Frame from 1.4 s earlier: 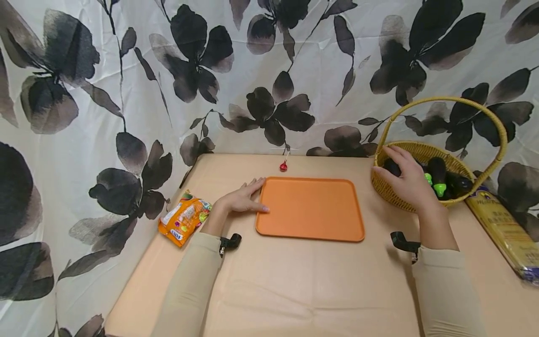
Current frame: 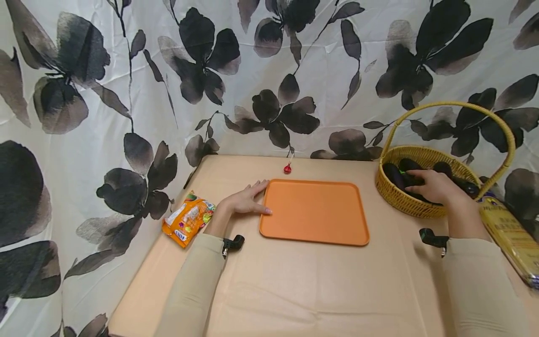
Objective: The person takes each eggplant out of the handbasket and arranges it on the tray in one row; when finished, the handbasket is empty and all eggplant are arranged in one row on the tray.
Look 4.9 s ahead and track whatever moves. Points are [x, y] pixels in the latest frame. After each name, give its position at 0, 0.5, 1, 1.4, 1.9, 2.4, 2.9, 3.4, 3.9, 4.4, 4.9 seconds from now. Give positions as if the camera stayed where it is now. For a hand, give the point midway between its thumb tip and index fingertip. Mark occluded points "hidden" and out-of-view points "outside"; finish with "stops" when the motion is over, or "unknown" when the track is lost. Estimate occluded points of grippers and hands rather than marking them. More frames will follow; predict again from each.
small dark eggplant with green stem: [415, 183] [417, 185] [420, 186] [420, 187] [417, 184] [419, 168] [393, 157] [352, 167] [321, 183] [302, 196] [293, 199]
right hand: [408, 180] [409, 183] [408, 183] [408, 181] [408, 176] [415, 159] [389, 150] [351, 162] [317, 180] [297, 195] [288, 197]

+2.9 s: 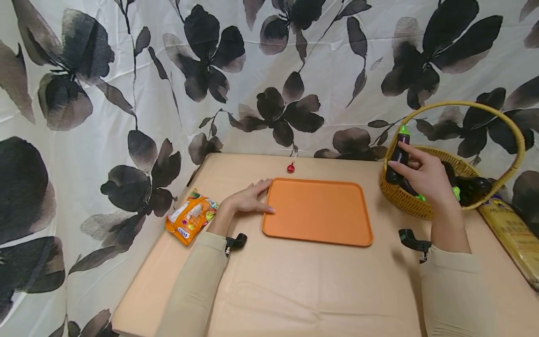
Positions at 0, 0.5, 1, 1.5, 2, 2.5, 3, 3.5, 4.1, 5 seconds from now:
small dark eggplant with green stem: [398, 157] [356, 167] [324, 182] [305, 195] [296, 198] [289, 199] [285, 200] [282, 202] stops
right hand: [395, 151] [356, 162] [321, 179] [300, 194] [291, 196] [282, 197] [278, 198] [276, 198] [275, 199] [302, 187]

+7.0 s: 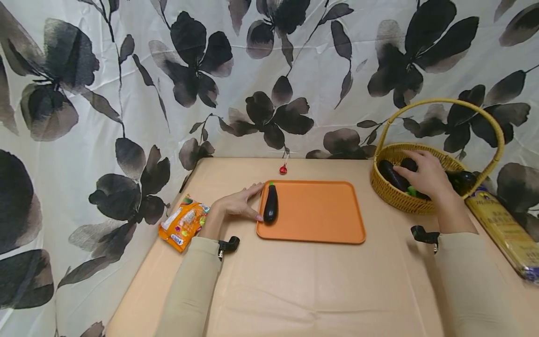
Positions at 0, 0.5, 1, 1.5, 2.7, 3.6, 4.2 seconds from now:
slender purple eggplant with green stem: [432, 171] [431, 171] [423, 173] [420, 171] [408, 149] [370, 154] [331, 172]
right hand: [400, 158] [415, 158] [414, 164] [416, 160] [410, 135] [367, 145] [326, 165]

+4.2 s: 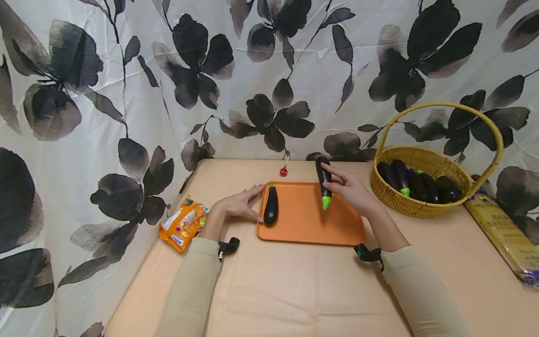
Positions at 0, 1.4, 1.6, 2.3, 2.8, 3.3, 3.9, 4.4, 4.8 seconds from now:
slender purple eggplant with green stem: [324, 182] [290, 204] [289, 205] [285, 205] stops
right hand: [322, 173] [284, 198] [282, 199] [279, 201] [280, 201] [280, 201] [280, 200] [280, 200] [293, 191]

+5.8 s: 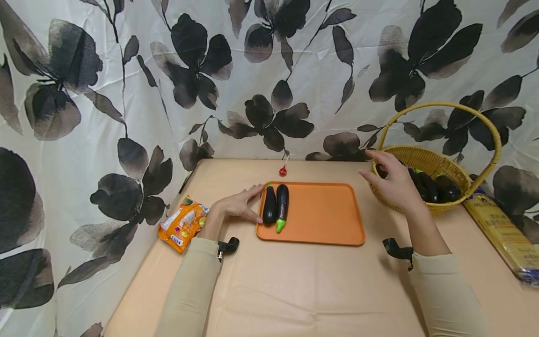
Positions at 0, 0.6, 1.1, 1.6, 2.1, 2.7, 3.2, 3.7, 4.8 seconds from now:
plump dark eggplant with green stem: [447, 188] hidden hidden [439, 184] [440, 183] [441, 186] [440, 187] [433, 187] [430, 183]
right hand: [363, 161] [411, 157] [428, 165] [431, 169] [438, 168] [440, 170] [432, 168] [425, 176] [426, 172]

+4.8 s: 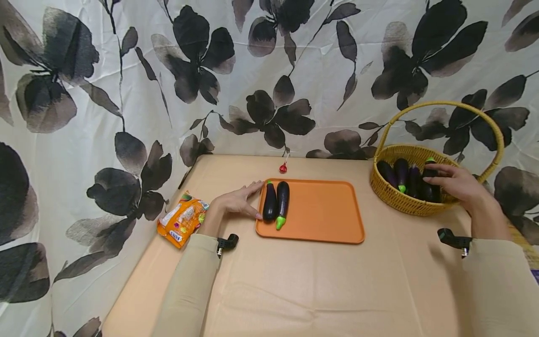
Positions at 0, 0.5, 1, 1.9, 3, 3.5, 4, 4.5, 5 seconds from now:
plump dark eggplant with green stem: [430, 181] [425, 164] [400, 167] [339, 181] [309, 192] [304, 198] [301, 205] [297, 208] [289, 212]
right hand: [426, 170] [423, 155] [400, 161] [336, 175] [302, 188] [295, 194] [292, 200] [289, 201] [282, 206]

